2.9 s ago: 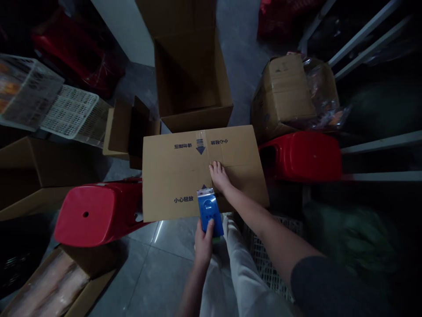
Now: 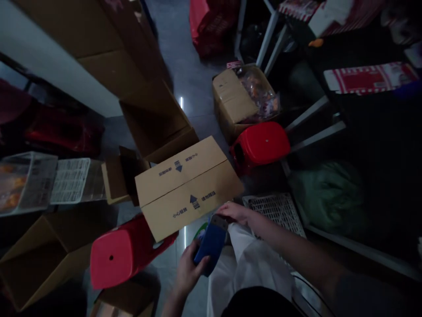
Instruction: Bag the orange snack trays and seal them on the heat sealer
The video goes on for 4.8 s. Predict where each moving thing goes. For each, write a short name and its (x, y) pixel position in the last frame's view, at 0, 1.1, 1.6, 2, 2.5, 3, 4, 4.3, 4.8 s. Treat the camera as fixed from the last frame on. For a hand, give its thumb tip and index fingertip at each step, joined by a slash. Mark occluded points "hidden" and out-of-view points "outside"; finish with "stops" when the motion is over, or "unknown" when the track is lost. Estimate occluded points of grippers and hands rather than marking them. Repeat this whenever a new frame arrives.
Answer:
blue tape dispenser: (212, 243) (212, 167) (212, 168) (212, 168) (214, 166) (196, 176) (153, 199) stops
left hand: (208, 254)/(204, 245) (211, 166)/(207, 169) (210, 167)/(206, 169) (211, 166)/(206, 169) (214, 162)/(209, 167) unknown
right hand: (213, 215)/(215, 217) (236, 154)/(234, 154) (224, 164)/(225, 161) (227, 161)/(225, 160) (214, 196)/(222, 185) (217, 194)/(225, 184) (219, 194)/(227, 183) (209, 185)/(210, 184) (196, 184)/(195, 186)

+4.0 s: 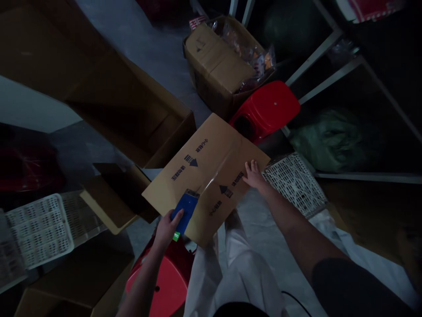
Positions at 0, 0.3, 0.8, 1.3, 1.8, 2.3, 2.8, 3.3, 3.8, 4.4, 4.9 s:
blue tape dispenser: (185, 212) (185, 212) (184, 214) (184, 215) (181, 212) (174, 229) (149, 260) (155, 253) (160, 247) (163, 242) (148, 265)
left hand: (183, 210)/(181, 216) (183, 210)/(180, 216) (181, 211)/(179, 217) (182, 215)/(180, 219) (179, 210)/(177, 215) (170, 232)/(170, 234) (146, 261)/(150, 261) (154, 254)/(155, 254) (158, 248)/(158, 248) (160, 244)/(159, 243) (146, 272)/(150, 265)
right hand: (243, 177)/(247, 163) (234, 170)/(231, 169) (219, 175)/(219, 177) (230, 173)/(227, 175) (223, 172)/(214, 164) (219, 171)/(211, 165) (222, 171)/(214, 164) (223, 173)/(215, 164) (194, 214)/(190, 200) (198, 211)/(189, 198) (198, 211)/(190, 197)

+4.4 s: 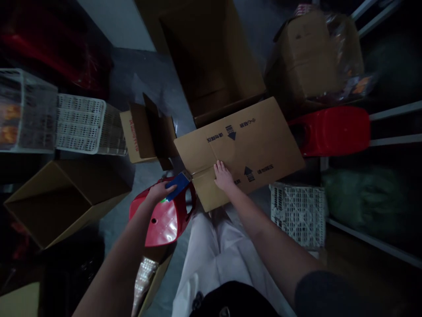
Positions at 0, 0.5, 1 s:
blue tape dispenser: (177, 186) (160, 195) (168, 190)
left hand: (176, 186)/(172, 185) (159, 198)/(159, 197) (171, 186)/(166, 188)

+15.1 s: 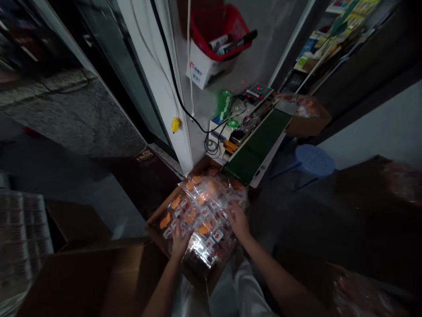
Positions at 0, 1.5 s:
bunch of bagged orange snack trays: (206, 216) (207, 204)
left hand: (194, 228)/(183, 220) (205, 197)/(200, 192)
right hand: (229, 211)/(227, 207) (222, 189)/(223, 180)

